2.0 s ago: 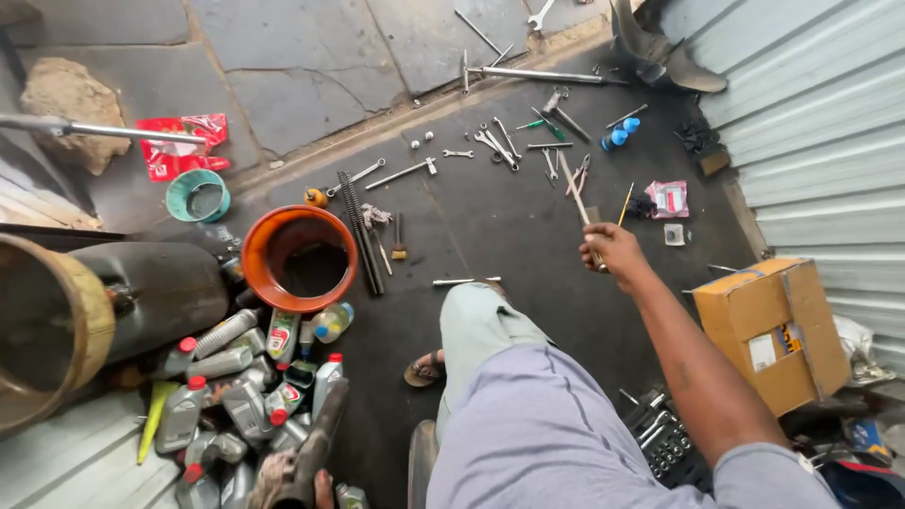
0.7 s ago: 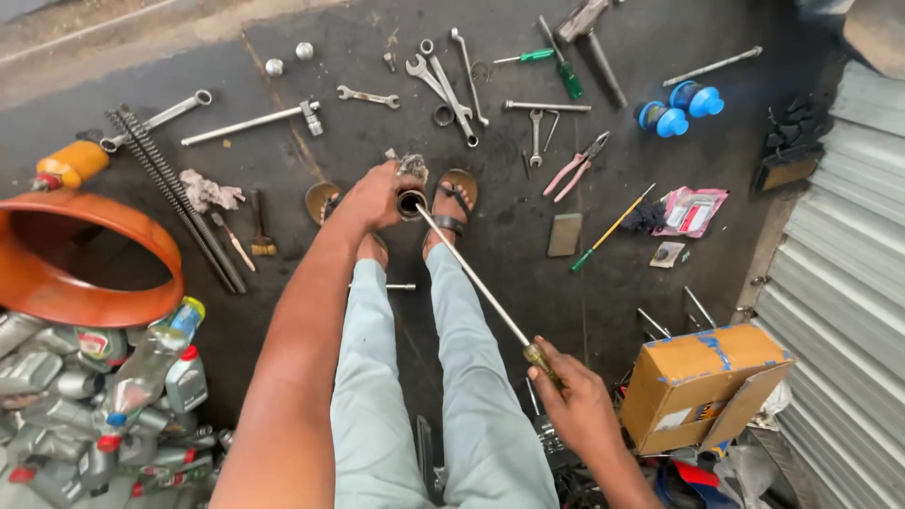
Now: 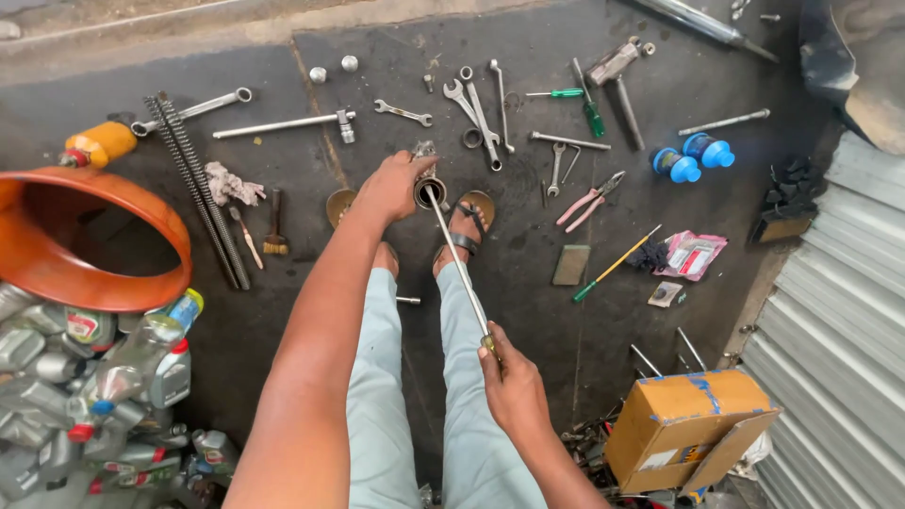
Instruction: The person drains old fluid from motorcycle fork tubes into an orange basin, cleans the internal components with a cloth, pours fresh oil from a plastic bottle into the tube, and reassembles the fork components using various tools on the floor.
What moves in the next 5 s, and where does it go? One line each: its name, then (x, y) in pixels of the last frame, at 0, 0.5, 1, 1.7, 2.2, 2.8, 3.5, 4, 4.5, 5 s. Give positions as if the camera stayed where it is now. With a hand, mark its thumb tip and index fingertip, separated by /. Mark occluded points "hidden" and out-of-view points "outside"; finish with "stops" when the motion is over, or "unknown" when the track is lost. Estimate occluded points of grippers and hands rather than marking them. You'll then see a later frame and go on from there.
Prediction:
dark metal fork outer tube: (428, 191) (402, 195) stops
long screwdriver with yellow handle: (465, 280) (464, 269) (425, 260) (423, 286) (423, 277) (439, 285) (412, 267) (416, 269) (417, 273) (417, 283)
dirty crumpled cloth rag: (423, 151) (321, 226) (426, 317) (431, 341) (714, 231) (510, 314) (494, 311) (623, 357) (459, 346) hidden
left hand: (407, 193)/(433, 160) (330, 220)/(321, 220) (417, 298)/(430, 297) (432, 292)/(441, 293) (432, 281)/(438, 277) (446, 281)/(453, 284) (415, 268)/(422, 267) (416, 267)/(430, 276) (429, 263)/(445, 275) (424, 293)/(440, 302)
right hand: (482, 344)/(493, 318) (476, 339)/(482, 317) (438, 336)/(445, 313) (449, 306)/(451, 296) (722, 206)/(736, 167) (516, 273)/(506, 249) (489, 298)/(483, 262) (697, 333)/(666, 341) (435, 369)/(453, 342) (432, 371)/(444, 362)

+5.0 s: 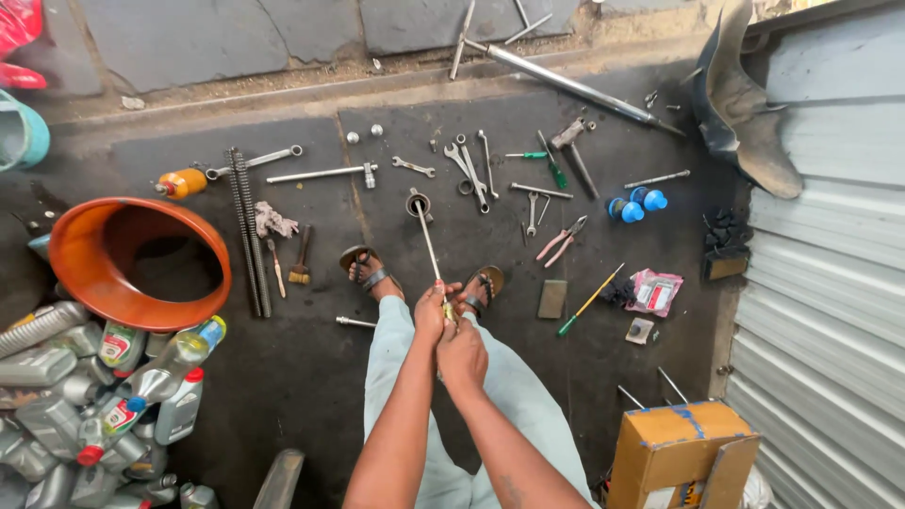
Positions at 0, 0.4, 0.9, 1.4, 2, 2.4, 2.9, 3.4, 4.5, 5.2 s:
long screwdriver with yellow handle: (434, 266) (442, 277) (433, 288) (451, 283) (451, 271) (441, 273) (440, 269) (443, 270) stops
left hand: (438, 282)/(450, 290) (444, 298)/(455, 311) (434, 308)/(443, 315) (449, 298)/(457, 307) (449, 285)/(458, 292) (441, 287)/(452, 290) (440, 281)/(452, 284) (444, 281)/(455, 284) (450, 279)/(458, 281) (452, 280)/(460, 281)
right hand: (447, 322)/(455, 323) (451, 324)/(452, 337) (437, 320)/(442, 337) (451, 315)/(450, 336) (452, 303)/(451, 325) (450, 311)/(450, 324) (450, 309)/(450, 319) (454, 307)/(453, 315) stops

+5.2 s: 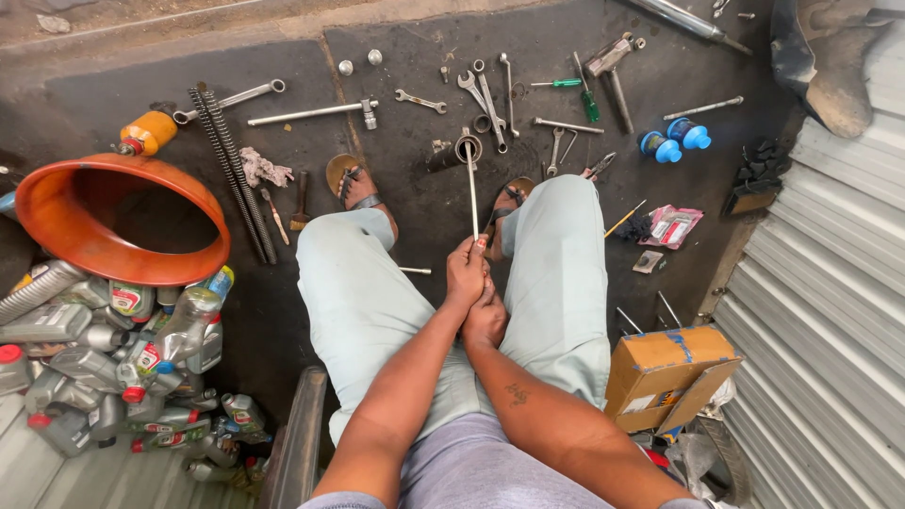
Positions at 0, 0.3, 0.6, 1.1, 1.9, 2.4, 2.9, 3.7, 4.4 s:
dark metal fork outer tube: (455, 153) (455, 153) (455, 153) (455, 153) (455, 153) (481, 27) (440, 67) (520, 113) (491, 54)
long screwdriver with yellow handle: (474, 212) (473, 214) (475, 217) (416, 180) (452, 79) stops
left hand: (483, 240)/(491, 239) (481, 242)/(488, 239) (484, 244)/(491, 242) (444, 218)/(449, 222) outside outside outside unknown
right hand: (488, 277)/(483, 276) (487, 281)/(482, 280) (488, 282)/(482, 283) (446, 237)/(442, 251) (517, 47)/(524, 57) (463, 24)/(488, 33) (464, 15)/(477, 17) (530, 49)/(538, 70) (535, 34)/(549, 21)

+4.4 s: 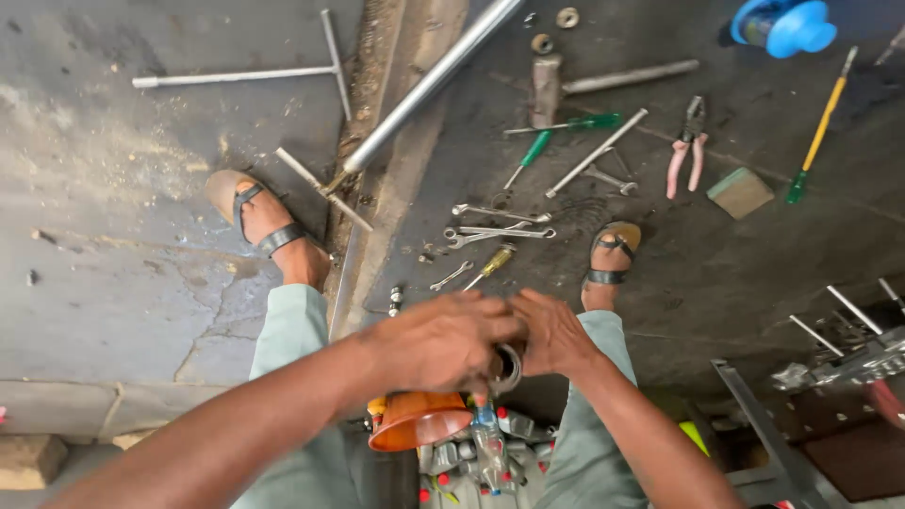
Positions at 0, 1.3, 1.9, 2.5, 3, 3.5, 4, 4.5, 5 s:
dark metal fork outer tube: (501, 365) (506, 382) outside outside outside outside outside outside outside
long screwdriver with yellow handle: (478, 279) (478, 279) (478, 279) (400, 346) (510, 400) (519, 458) (499, 344) (477, 269) (498, 257)
dirty crumpled cloth rag: hidden hidden (437, 240) (519, 237) stops
left hand: (480, 399)/(489, 373) (548, 386)/(492, 370) (485, 455)/(440, 453) (486, 433)/(441, 425) (469, 400)/(423, 395) (473, 403)/(427, 396) (473, 397)/(420, 388) (482, 427)/(438, 420) (491, 452)/(447, 456)
right hand: (509, 347)/(503, 317) (502, 330)/(491, 313) (484, 314)/(473, 307) (452, 299)/(438, 291) (605, 414)/(545, 388) (606, 455)/(543, 426) (552, 327)/(544, 320) (518, 253)/(513, 244) (534, 241)/(525, 213)

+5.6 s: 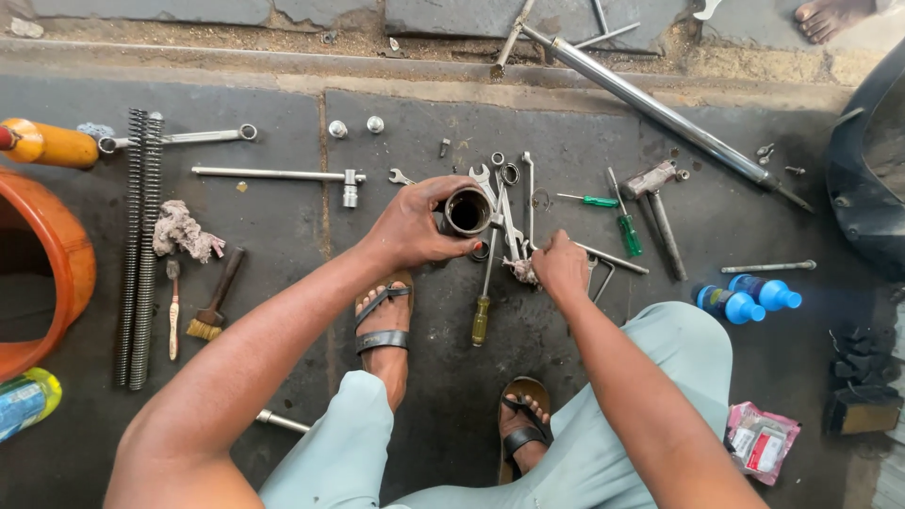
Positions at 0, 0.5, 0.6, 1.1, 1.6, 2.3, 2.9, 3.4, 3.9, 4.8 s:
dark metal fork outer tube: (462, 216) (477, 237) (478, 227) (473, 229) (441, 217) (467, 230) (476, 232) (480, 230) (480, 221) (473, 235)
orange plastic basin: (25, 276) (25, 276) (25, 276) (25, 276) (25, 276) (25, 276) (25, 276) outside outside (80, 357)
left hand: (474, 248)/(478, 194) (471, 271)/(501, 227) (475, 262)/(502, 216) (466, 265)/(495, 215) (462, 217)/(469, 163) (179, 188)/(134, 180) (81, 352)/(115, 352) (26, 380)/(55, 357) (108, 343)/(117, 333) (208, 420)/(217, 418)
right hand: (533, 256)/(548, 247) (540, 246)/(543, 230) (553, 233)/(546, 212) (483, 261)/(493, 247) (509, 220)/(525, 176) (465, 250)/(465, 214) (469, 251)/(469, 220) (478, 244)/(479, 220) (477, 232)/(479, 211) (467, 256)/(466, 228)

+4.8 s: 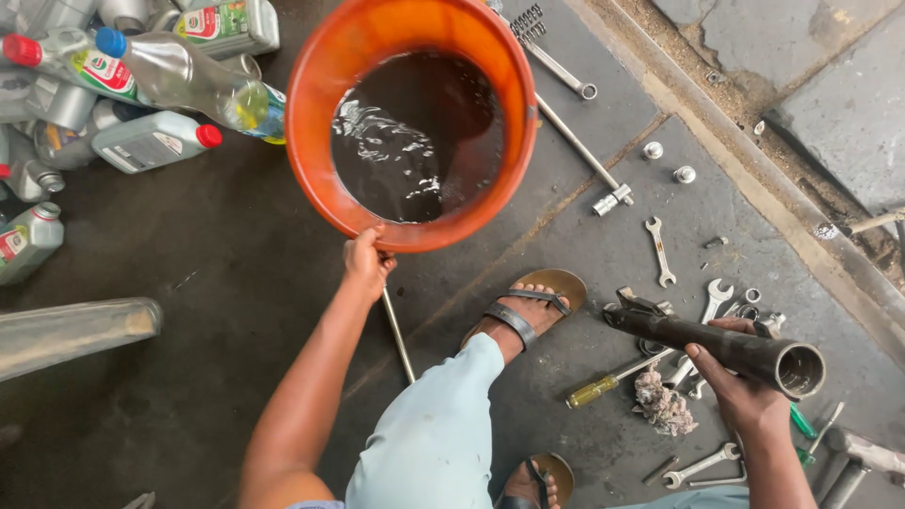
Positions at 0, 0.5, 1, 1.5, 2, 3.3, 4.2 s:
dark metal fork outer tube: (714, 344) (710, 344) (720, 355) (822, 389) (526, 228) (478, 166) (539, 192)
orange plastic basin: (412, 120) (526, 172) (528, 179) (541, 186) stops
left hand: (379, 226)/(383, 231) (452, 254)/(461, 259) (462, 249)/(462, 259) (499, 264)/(473, 149) (564, 273)/(563, 216) (514, 193)/(484, 144) (570, 208)/(547, 156)
right hand: (690, 350)/(712, 331) (690, 355)/(717, 332) (697, 354)/(721, 334) (740, 384)/(808, 356) (519, 232)/(537, 196) (548, 200)/(545, 205) (565, 213)/(555, 216)

